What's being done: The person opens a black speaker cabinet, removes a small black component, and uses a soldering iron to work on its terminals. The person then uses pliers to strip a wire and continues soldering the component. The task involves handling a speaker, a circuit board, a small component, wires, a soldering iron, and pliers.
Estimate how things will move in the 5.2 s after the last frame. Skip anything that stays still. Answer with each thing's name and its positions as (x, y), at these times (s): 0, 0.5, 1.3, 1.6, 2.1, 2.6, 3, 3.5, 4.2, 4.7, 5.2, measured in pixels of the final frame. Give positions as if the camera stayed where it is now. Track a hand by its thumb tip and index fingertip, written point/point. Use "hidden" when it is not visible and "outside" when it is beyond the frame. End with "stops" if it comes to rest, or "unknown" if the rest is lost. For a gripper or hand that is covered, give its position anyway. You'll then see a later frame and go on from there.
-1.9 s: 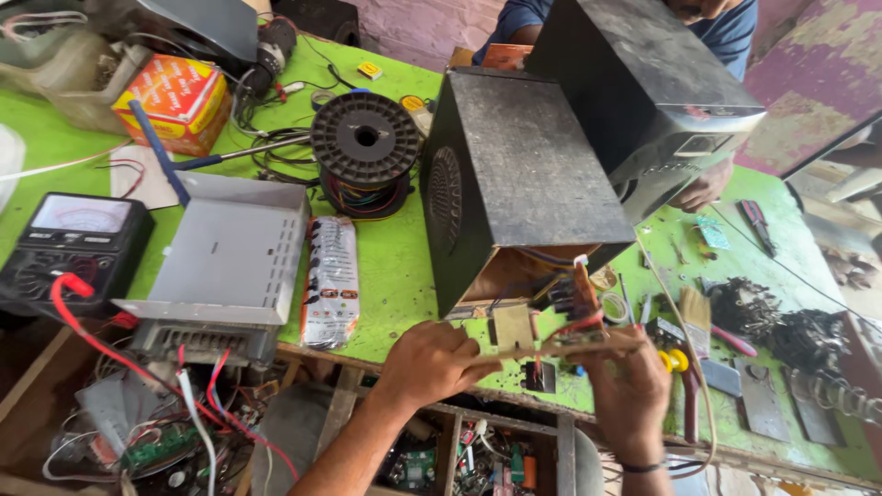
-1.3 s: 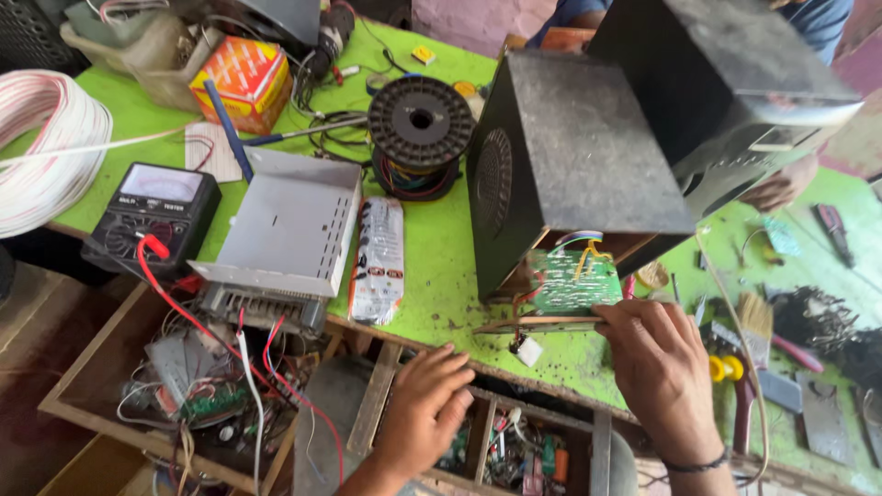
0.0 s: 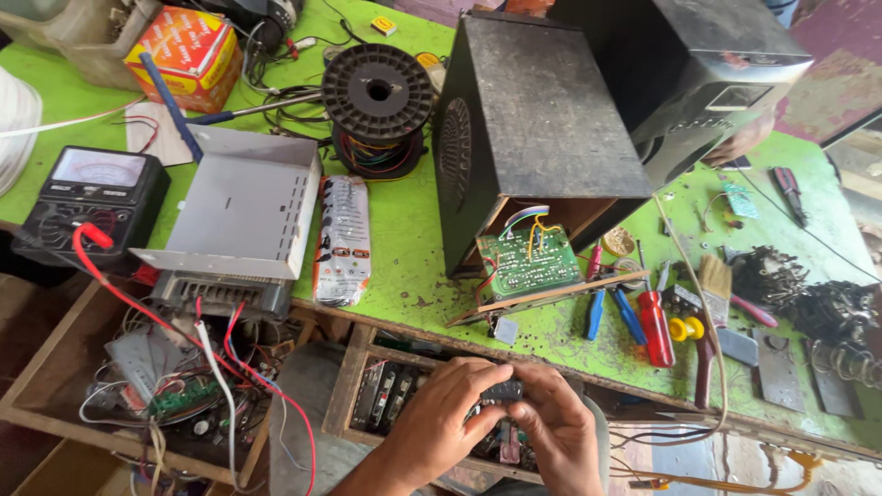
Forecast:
small black socket block: (500, 393) (482, 435) (474, 460) (473, 458) (461, 474) (453, 481) (448, 484) (454, 476) outside stops
left hand: (501, 414)/(500, 367) (482, 464)/(469, 418) (473, 493)/(461, 448) (475, 490)/(453, 435) outside/(443, 451) outside/(455, 455) outside/(456, 450) outside/(452, 443) outside outside outside
right hand: (517, 411)/(518, 378) (503, 454)/(502, 419) (497, 477)/(498, 440) (500, 475)/(495, 441) outside/(485, 448) outside/(481, 451) outside/(468, 456) outside/(473, 457) outside/(467, 455) outside/(482, 464) outside/(479, 464)

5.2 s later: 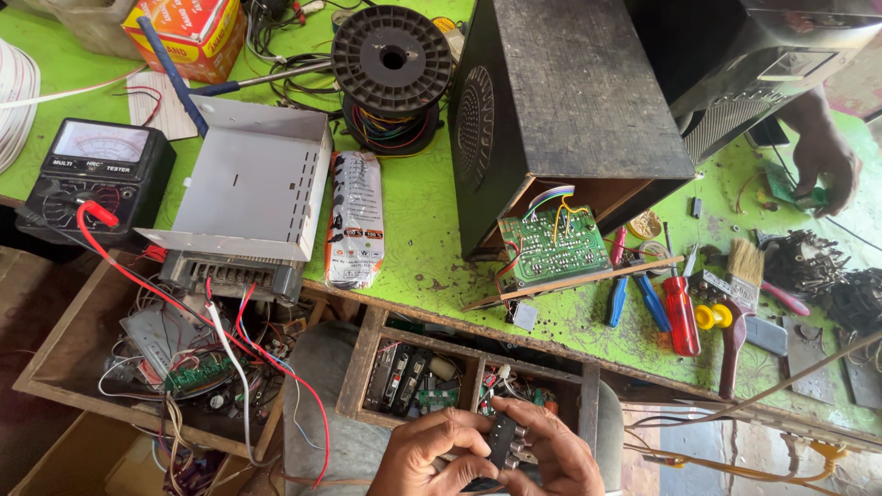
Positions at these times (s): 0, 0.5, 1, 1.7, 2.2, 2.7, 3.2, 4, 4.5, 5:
left hand: (495, 468)/(481, 450) (492, 460)/(483, 444) (493, 467)/(487, 434) (489, 462)/(490, 431) (503, 473)/(489, 405) (495, 476)/(492, 418) (497, 484)/(491, 420) (493, 483)/(494, 441) stops
right hand: (501, 479)/(510, 408) (500, 471)/(508, 404) (503, 473)/(507, 409) (501, 474)/(505, 404) (512, 471)/(525, 412) (513, 460)/(535, 437) (512, 471)/(515, 422) (517, 451)/(528, 434) (516, 439)/(519, 422) (512, 436)/(515, 417)

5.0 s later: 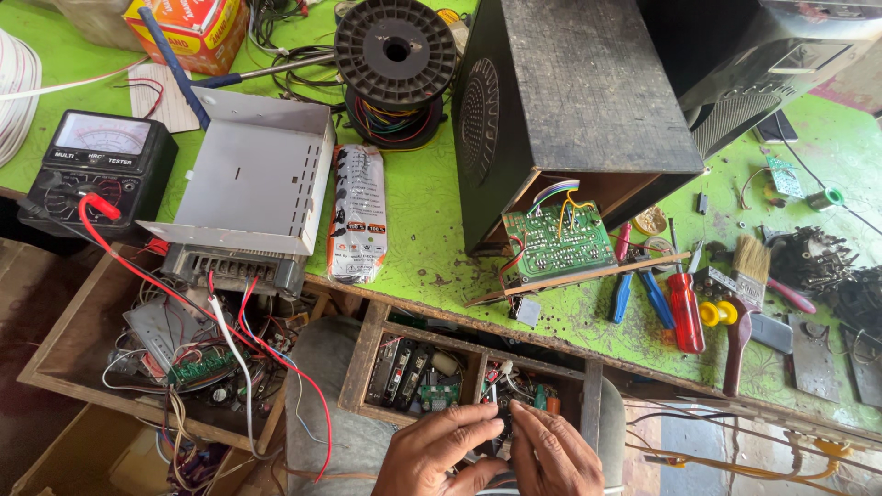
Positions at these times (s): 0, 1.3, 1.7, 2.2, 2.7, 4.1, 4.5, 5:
small black socket block: (504, 433) (493, 429) (494, 442) (487, 443) (485, 448) (480, 435) stops
left hand: (502, 472)/(497, 426) (480, 446)/(478, 417) (475, 441)/(473, 422) (465, 445)/(465, 425) (460, 447)/(460, 429) (464, 433)/(464, 422) (470, 427)/(463, 415) (455, 427)/(454, 419)
right hand: (516, 424)/(519, 405) (495, 457)/(506, 409) (495, 463)/(500, 415) (480, 469)/(492, 420) (476, 472)/(486, 423) (482, 427)/(472, 406) (475, 426)/(464, 403) (475, 439)/(470, 409)

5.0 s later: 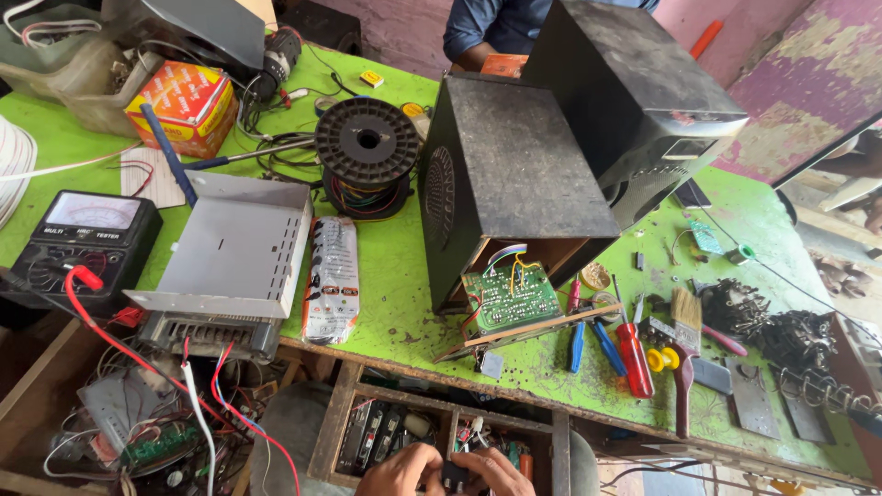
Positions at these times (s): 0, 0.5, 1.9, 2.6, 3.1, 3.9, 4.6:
small black socket block: (455, 475) (455, 476) (461, 485) outside outside outside outside
left hand: (437, 471)/(436, 463) (436, 481)/(434, 469) (444, 490)/(439, 475) outside/(439, 482) (442, 495)/(445, 483) outside outside
right hand: (457, 479)/(450, 449) outside/(463, 456) outside/(468, 464) outside/(459, 477) outside/(460, 483) outside outside

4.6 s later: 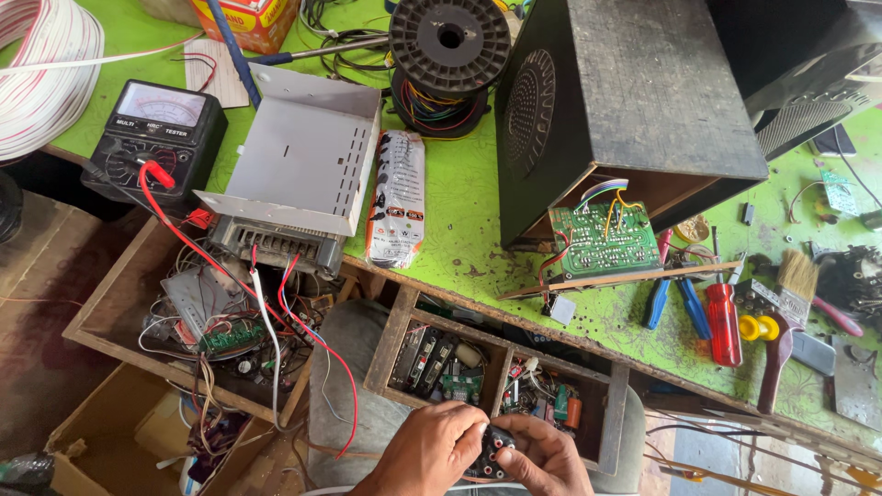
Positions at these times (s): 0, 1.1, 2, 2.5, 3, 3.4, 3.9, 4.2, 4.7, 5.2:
small black socket block: (492, 452) (506, 470) (489, 446) (632, 346) (595, 302) stops
wooden drawer with compartments: (499, 386) (499, 386) (499, 386) (499, 386) (499, 386) (499, 370) (499, 362) (490, 373) (490, 378) (486, 371)
left hand: (482, 430)/(480, 423) (490, 460)/(485, 451) (471, 426)/(467, 423) (452, 389)/(465, 371) (461, 416)/(464, 382) (475, 411)/(482, 369) (476, 398)/(482, 368) (465, 419)/(468, 383) (508, 405)/(507, 375) (501, 433)/(499, 388)
right hand: (504, 453)/(496, 424) (532, 460)/(504, 441) (510, 430)/(481, 418) (608, 348)/(642, 330) (571, 324)/(629, 306) (573, 311)/(625, 286) (580, 374)/(588, 359) (520, 377)/(529, 358) (528, 401)/(516, 405) (503, 313)/(512, 307)

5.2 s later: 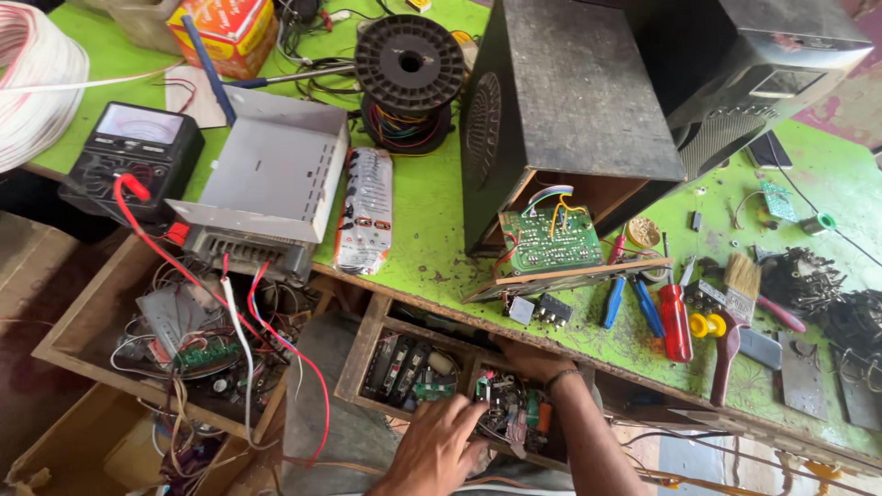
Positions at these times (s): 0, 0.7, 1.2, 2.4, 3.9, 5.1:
small black socket block: (554, 310) (554, 310) (554, 310) (554, 310) (554, 310) (480, 436)
wooden drawer with compartments: (466, 390) (471, 435) (465, 441) (456, 438) stops
short pale wire: hidden hidden hidden (464, 459) (448, 431) (457, 427)
left hand: (482, 452)/(479, 407) (482, 477)/(471, 473) (457, 485)/(457, 473) (474, 432)/(473, 435) (437, 439)/(432, 437) (437, 424)/(435, 428)
right hand: (481, 331)/(490, 326) (485, 410)/(497, 379) (391, 352)/(383, 342) (493, 429)/(488, 434) (547, 383)/(542, 380) (465, 451)/(477, 424)

